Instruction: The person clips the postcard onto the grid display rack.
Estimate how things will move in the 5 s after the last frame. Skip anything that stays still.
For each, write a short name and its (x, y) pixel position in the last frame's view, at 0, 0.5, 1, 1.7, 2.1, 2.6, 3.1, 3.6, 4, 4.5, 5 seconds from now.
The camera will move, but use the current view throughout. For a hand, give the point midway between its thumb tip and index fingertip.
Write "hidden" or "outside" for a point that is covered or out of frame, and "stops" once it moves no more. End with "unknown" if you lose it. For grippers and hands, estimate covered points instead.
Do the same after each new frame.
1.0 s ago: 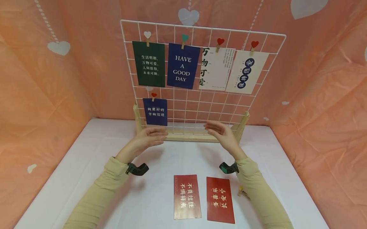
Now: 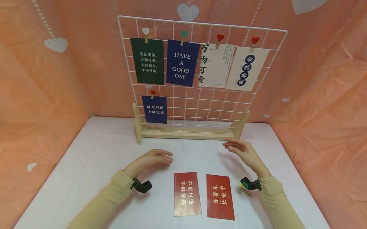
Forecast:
red postcard reading 不负过往 不惧将来: (187, 193) (187, 193) (187, 193) (187, 193) (187, 193) (187, 193) (187, 193) (187, 190) (187, 184) stops
left hand: (168, 159) (169, 165) (170, 172) (172, 173) (172, 173) (173, 174) (171, 175) (172, 172) (172, 169) stops
right hand: (225, 145) (231, 156) (234, 161) (233, 165) (232, 165) (232, 166) (233, 166) (238, 168) (243, 173) (244, 179) (240, 183)

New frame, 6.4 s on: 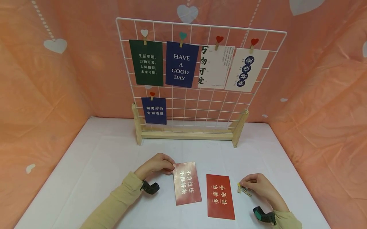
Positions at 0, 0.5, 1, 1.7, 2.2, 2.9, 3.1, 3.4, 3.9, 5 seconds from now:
red postcard reading 不负过往 不惧将来: (188, 183) (187, 183) (186, 182) (182, 174) (181, 172) (176, 166) (176, 164) (176, 158) (177, 150) (182, 136)
wooden clip with yellow heart: (240, 188) (240, 188) (240, 185) (239, 170) (236, 163) (226, 154) (224, 153) (219, 148) (212, 141) (202, 132)
left hand: (173, 168) (172, 168) (173, 166) (170, 159) (168, 157) (164, 152) (164, 150) (164, 144) (164, 136) (169, 124)
right hand: (238, 184) (239, 184) (239, 181) (238, 166) (235, 160) (225, 154) (222, 152) (218, 147) (210, 140) (199, 131)

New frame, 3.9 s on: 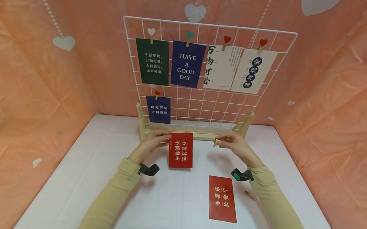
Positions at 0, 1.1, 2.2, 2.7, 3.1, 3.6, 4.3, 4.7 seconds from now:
red postcard reading 不负过往 不惧将来: (181, 150) (186, 136) (189, 123) (189, 118) (190, 116) (192, 114) stops
wooden clip with yellow heart: (216, 142) (206, 133) (198, 120) (197, 115) (199, 109) (200, 105) (201, 101) (200, 99)
left hand: (168, 136) (173, 123) (176, 111) (177, 105) (178, 103) (180, 102) stops
right hand: (214, 141) (203, 132) (196, 118) (196, 113) (197, 107) (199, 102) (200, 98) (200, 97)

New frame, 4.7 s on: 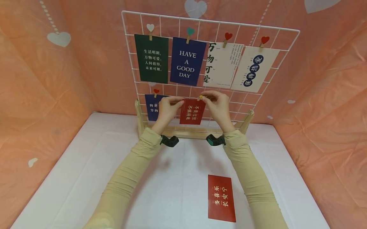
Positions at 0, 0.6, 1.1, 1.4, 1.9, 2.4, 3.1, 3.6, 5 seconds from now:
left hand: (181, 99) (182, 98) (182, 98) (182, 98) (181, 98) (181, 100) (183, 109) (186, 124) (195, 160)
right hand: (199, 95) (196, 94) (195, 94) (194, 94) (194, 93) (201, 93) (208, 106) (213, 118) (240, 149)

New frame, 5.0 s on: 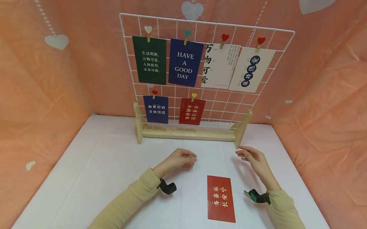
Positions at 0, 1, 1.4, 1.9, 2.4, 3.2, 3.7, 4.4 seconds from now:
left hand: (194, 160) (202, 170) (204, 173) (206, 176) (207, 177) (207, 178) (207, 178) (206, 174)
right hand: (238, 149) (247, 165) (248, 170) (247, 173) (248, 176) (247, 178) stops

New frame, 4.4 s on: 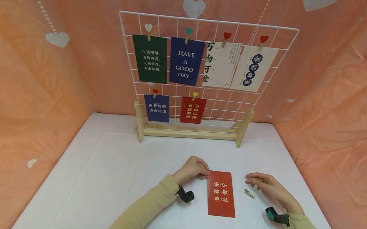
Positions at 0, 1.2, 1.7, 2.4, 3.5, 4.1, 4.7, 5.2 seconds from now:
red postcard reading 多喜乐 长安宁: (221, 193) (218, 190) (219, 190) (218, 190) (213, 178) (210, 167) (206, 159) (208, 148)
wooden clip with dark green heart: (249, 194) (249, 194) (248, 194) (247, 192) (242, 173) (235, 161) (231, 153) (229, 143)
left hand: (207, 173) (203, 171) (203, 171) (204, 170) (198, 161) (195, 151) (196, 142) (197, 134)
right hand: (247, 179) (245, 189) (244, 190) (243, 191) (239, 171) (234, 157) (230, 150) (229, 141)

